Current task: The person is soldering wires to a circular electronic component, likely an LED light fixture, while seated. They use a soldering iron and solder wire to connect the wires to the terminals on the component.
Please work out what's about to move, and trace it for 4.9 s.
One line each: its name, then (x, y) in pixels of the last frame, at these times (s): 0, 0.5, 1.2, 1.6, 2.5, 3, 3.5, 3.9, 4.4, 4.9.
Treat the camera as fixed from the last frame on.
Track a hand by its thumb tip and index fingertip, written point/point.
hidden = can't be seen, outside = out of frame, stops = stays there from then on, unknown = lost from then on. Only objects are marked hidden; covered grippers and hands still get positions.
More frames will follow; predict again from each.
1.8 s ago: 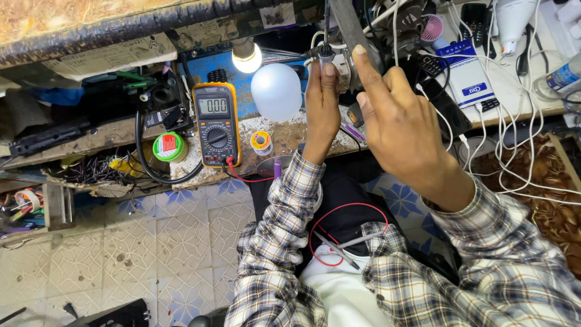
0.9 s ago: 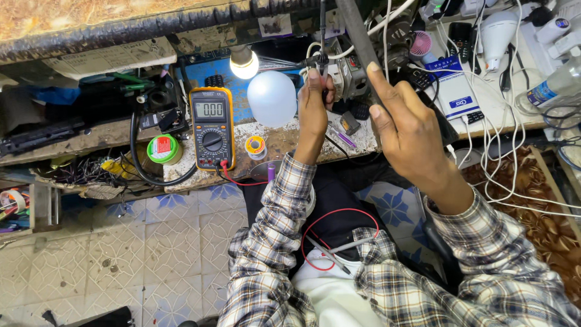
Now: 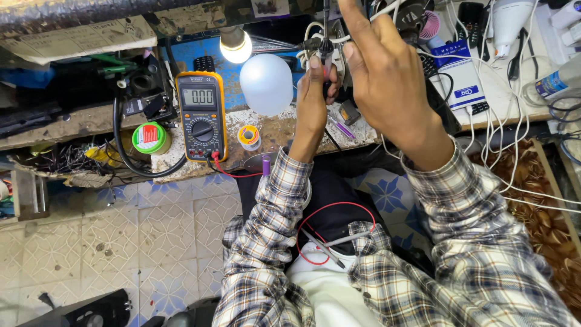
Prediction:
soldering iron: (326, 53) (322, 60) (324, 57) (319, 58) (318, 91) (296, 132) (285, 152) (294, 163) (353, 155) (345, 162)
flat metal file: (358, 29) (353, 28) (376, 32) (389, 33) (369, 38) hidden hidden hidden hidden hidden
purple cylindrical battery: (266, 165) (266, 165) (266, 165) (266, 165) (266, 165) (266, 165) (266, 165) (266, 165) (266, 165) (283, 167)
left hand: (313, 60)/(336, 84) (312, 62)/(333, 87) (311, 61)/(333, 84) (316, 67)/(325, 79) (317, 109)/(316, 106) (299, 145)/(306, 144) (288, 166)/(293, 159) (293, 171)/(296, 175) (300, 174)/(296, 164) (289, 174)/(276, 168)
right hand: (348, 51)/(348, 1) (360, 76)/(358, 33) (355, 51)/(349, 20) (390, 77)/(394, 29) (379, 106)/(378, 59) unknown

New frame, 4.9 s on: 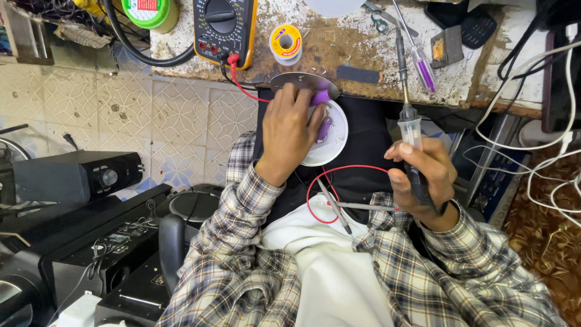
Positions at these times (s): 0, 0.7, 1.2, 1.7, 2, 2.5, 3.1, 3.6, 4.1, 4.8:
soldering iron: (410, 127) (392, 130) (385, 133) (380, 132) (379, 133) (379, 134) (390, 134) (426, 138) (406, 126) (405, 121)
solder wire spool with yellow label: (286, 44) (286, 44) (286, 44) (286, 44) (286, 44) (286, 44) (260, 59) (233, 74) (244, 135) (265, 147)
purple cylindrical battery: (319, 97) (295, 96) (290, 94) (292, 94) (285, 93) stops
left hand: (323, 107)/(309, 96) (304, 99)/(285, 90) (298, 96)/(287, 92) (302, 100)/(286, 90) (296, 97)/(283, 92) (295, 91)/(273, 82) (301, 49)/(286, 21) (211, 42)/(233, 42) (274, 130)/(259, 121) (292, 144)/(285, 138)
right hand: (396, 171)/(404, 144) (381, 174)/(386, 148) (375, 175)/(380, 149) (371, 174)/(375, 148) (371, 175)/(374, 149) (370, 176)/(374, 150) (379, 168)/(390, 156) (414, 162)/(438, 157) (431, 129)/(422, 122) (425, 124)/(416, 116)

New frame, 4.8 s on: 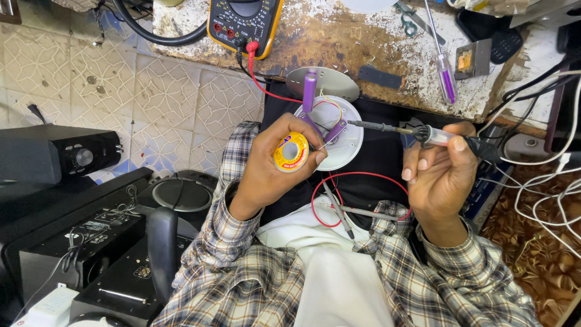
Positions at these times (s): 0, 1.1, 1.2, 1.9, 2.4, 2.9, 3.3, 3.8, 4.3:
soldering iron: (434, 135) (433, 138) (433, 138) (458, 149) (448, 161) (446, 162) (449, 160) (423, 109) (396, 67)
solder wire spool with yellow label: (290, 152) (292, 151) (292, 151) (286, 153) (294, 155) (296, 154) (294, 151) (271, 96) (281, 73)
left hand: (323, 153)/(317, 145) (324, 152)/(317, 144) (324, 152)/(317, 144) (322, 155)/(314, 148) (328, 158)/(321, 152) (330, 158)/(323, 152) (327, 153)/(319, 146) (294, 97)/(278, 81) (288, 76)/(287, 59)
right hand: (455, 140)/(447, 131) (457, 143)/(450, 134) (457, 144)/(448, 134) (472, 174)/(481, 172) (470, 181)/(468, 182) (469, 185)/(465, 185) (480, 185)/(470, 176) (476, 149)/(454, 113) (424, 59)/(432, 53)

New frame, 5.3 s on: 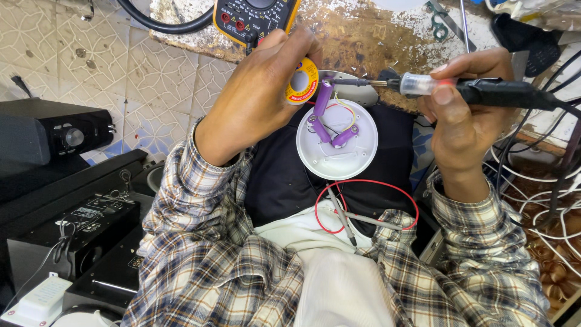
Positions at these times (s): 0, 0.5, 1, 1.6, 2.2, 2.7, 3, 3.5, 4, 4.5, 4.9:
soldering iron: (412, 84) (411, 86) (410, 85) (411, 85) (466, 91) (432, 85) (425, 84) (420, 85) stops
solder wire spool with yellow label: (301, 81) (302, 80) (302, 80) (301, 79) (303, 68) (300, 68) (304, 70) (303, 72) (301, 69) (323, 23) (345, 16)
left hand: (307, 85)/(310, 69) (306, 85)/(310, 70) (308, 85)/(311, 70) (309, 82)/(310, 65) (311, 78)/(310, 53) (316, 71)/(308, 50) (309, 76)/(308, 54) (312, 79)/(309, 55) (316, 76)/(306, 53) (330, 37)/(325, 11) unknown
right hand: (444, 86)/(448, 73) (445, 91)/(447, 74) (445, 89)/(447, 73) (445, 87)/(447, 73) (483, 104)/(497, 94) (460, 71)/(471, 76) (454, 74)/(466, 80) (445, 74)/(457, 80) (445, 72)/(456, 78) (445, 71)/(461, 75) (449, 71)/(466, 72)

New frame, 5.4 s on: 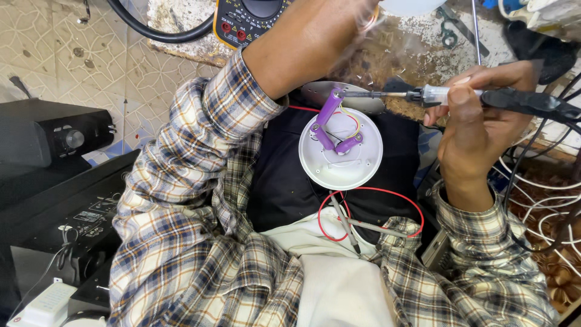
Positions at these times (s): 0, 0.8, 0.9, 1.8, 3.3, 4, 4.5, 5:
soldering iron: (431, 95) (432, 95) (432, 96) (432, 110) stops
solder wire spool with yellow label: (370, 16) (355, 27) stops
left hand: (359, 30)/(363, 18) (338, 98)/(312, 103) (341, 114)/(316, 105) (338, 120)/(323, 114) stops
right hand: (461, 84)/(476, 86) (462, 84)/(478, 85) (460, 83)/(478, 84) (460, 100)/(475, 95) stops

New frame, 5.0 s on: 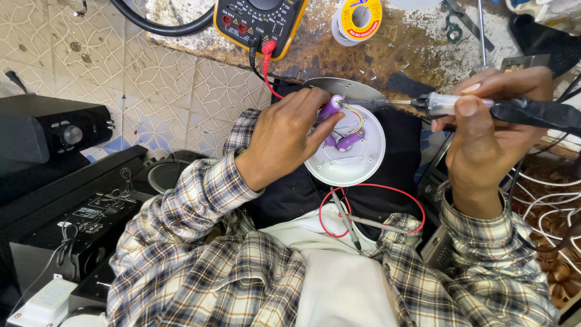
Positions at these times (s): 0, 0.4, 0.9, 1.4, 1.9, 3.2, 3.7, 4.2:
soldering iron: (438, 104) (438, 105) (467, 102) (515, 107) (501, 131) (493, 66) (492, 63) (488, 61)
left hand: (341, 116)/(323, 108) (341, 115)/(323, 109) (341, 111)/(316, 108) (339, 112)/(315, 110) (360, 154)/(341, 147) (356, 141)/(346, 136) (357, 146)/(353, 130) (356, 149)/(350, 135)
right hand: (468, 93)/(487, 88) (471, 96)/(487, 91) (500, 97)/(523, 90) (555, 104)/(552, 97) (535, 128)/(554, 121) (524, 69)/(521, 69) (521, 64)/(518, 64) (512, 63)/(512, 61)

